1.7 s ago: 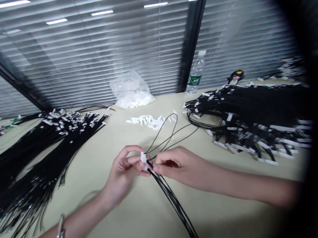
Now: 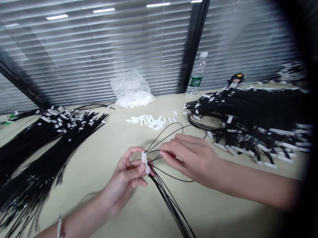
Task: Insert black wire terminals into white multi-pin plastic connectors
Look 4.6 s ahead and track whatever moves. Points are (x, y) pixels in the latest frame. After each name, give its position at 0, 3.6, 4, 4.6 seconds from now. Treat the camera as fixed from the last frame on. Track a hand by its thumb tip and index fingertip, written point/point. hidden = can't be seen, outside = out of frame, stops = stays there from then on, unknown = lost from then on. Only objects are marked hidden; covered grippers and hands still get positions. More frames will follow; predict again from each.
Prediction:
black wire harness with white connectors: (147, 164) (131, 149) (114, 140) (125, 145)
left hand: (147, 165)/(144, 152) (132, 150)/(128, 142) (116, 143)/(110, 134) (121, 147)/(117, 139)

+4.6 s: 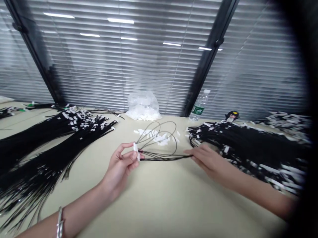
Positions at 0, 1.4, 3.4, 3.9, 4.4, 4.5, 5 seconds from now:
black wire harness with white connectors: (138, 152) (151, 160) (150, 161) (150, 161) (154, 160) (155, 163) (155, 169)
left hand: (138, 153)/(134, 145) (150, 164)/(144, 151) (149, 162)/(146, 153) (148, 161)/(145, 153) (151, 163)/(147, 154) (153, 165)/(148, 156) (156, 170)/(151, 161)
right hand: (197, 160)/(186, 154) (171, 170)/(164, 163) unknown

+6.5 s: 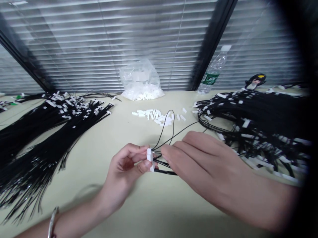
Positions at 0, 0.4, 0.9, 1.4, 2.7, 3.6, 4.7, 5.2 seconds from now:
black wire harness with white connectors: (152, 159) (153, 161) (154, 160) (154, 160) (155, 160) (148, 152) (150, 150) (146, 149)
left hand: (151, 163)/(148, 156) (151, 164)/(149, 159) (151, 164)/(150, 157) (153, 161)/(149, 151) (153, 162)/(150, 148) (148, 155)/(146, 144) (148, 152)/(145, 142) (147, 150)/(144, 141)
right hand: (177, 162)/(165, 156) (179, 162)/(167, 157) (174, 155)/(163, 149) (188, 110)/(178, 104) (189, 104)/(185, 102) (179, 127)/(182, 120) (203, 132)/(192, 144) unknown

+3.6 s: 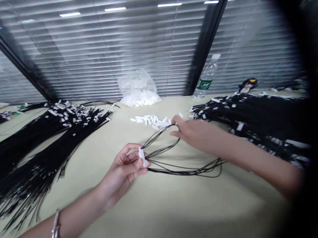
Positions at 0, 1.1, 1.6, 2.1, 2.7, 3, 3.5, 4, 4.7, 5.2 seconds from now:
black wire harness with white connectors: (145, 158) (144, 156) (142, 155) (144, 158) (145, 162) (145, 161) (146, 161) (149, 167) (138, 158) (141, 158)
left hand: (144, 161)/(142, 150) (144, 158)/(141, 148) (143, 156)/(140, 148) (144, 159)/(142, 149) (145, 163)/(143, 151) (145, 163)/(142, 150) (145, 163)/(142, 150) (150, 167)/(147, 161) (139, 159)/(135, 150) (140, 157)/(138, 149)
right hand: (174, 133)/(177, 126) (187, 139)/(180, 150) unknown

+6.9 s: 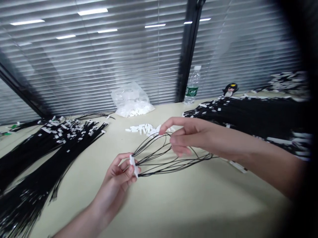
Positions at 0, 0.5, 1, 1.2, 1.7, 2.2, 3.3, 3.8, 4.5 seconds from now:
black wire harness with white connectors: (135, 165) (133, 163) (135, 167) (138, 165) (142, 177) (144, 179) (147, 178) (139, 165) (138, 165)
left hand: (136, 164)/(134, 156) (133, 162)/(132, 156) (135, 165)/(132, 158) (138, 168)/(136, 161) (143, 174)/(140, 166) (144, 177)/(142, 169) (148, 178)/(147, 170) (139, 165)/(136, 156) (139, 166)/(135, 158)

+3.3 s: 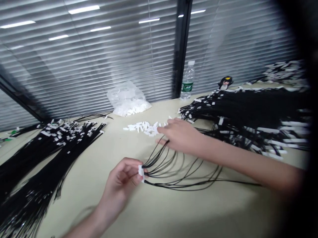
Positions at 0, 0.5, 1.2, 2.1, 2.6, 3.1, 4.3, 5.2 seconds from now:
black wire harness with white connectors: (143, 174) (135, 162) (134, 162) (135, 164) (131, 160) (133, 162) (136, 168) (138, 170)
left hand: (143, 173)/(142, 166) (135, 162)/(133, 154) (135, 163)/(131, 156) (135, 165)/(131, 158) (132, 161)/(129, 155) (134, 164)/(129, 161) (136, 169)/(131, 163) (139, 171)/(133, 165)
right hand: (160, 140)/(161, 135) (160, 125)/(158, 131) (153, 175)/(151, 176) (153, 164)/(153, 168) (184, 95)/(177, 88) (161, 141)/(158, 141) (154, 162)/(150, 167) (152, 170)/(154, 177)

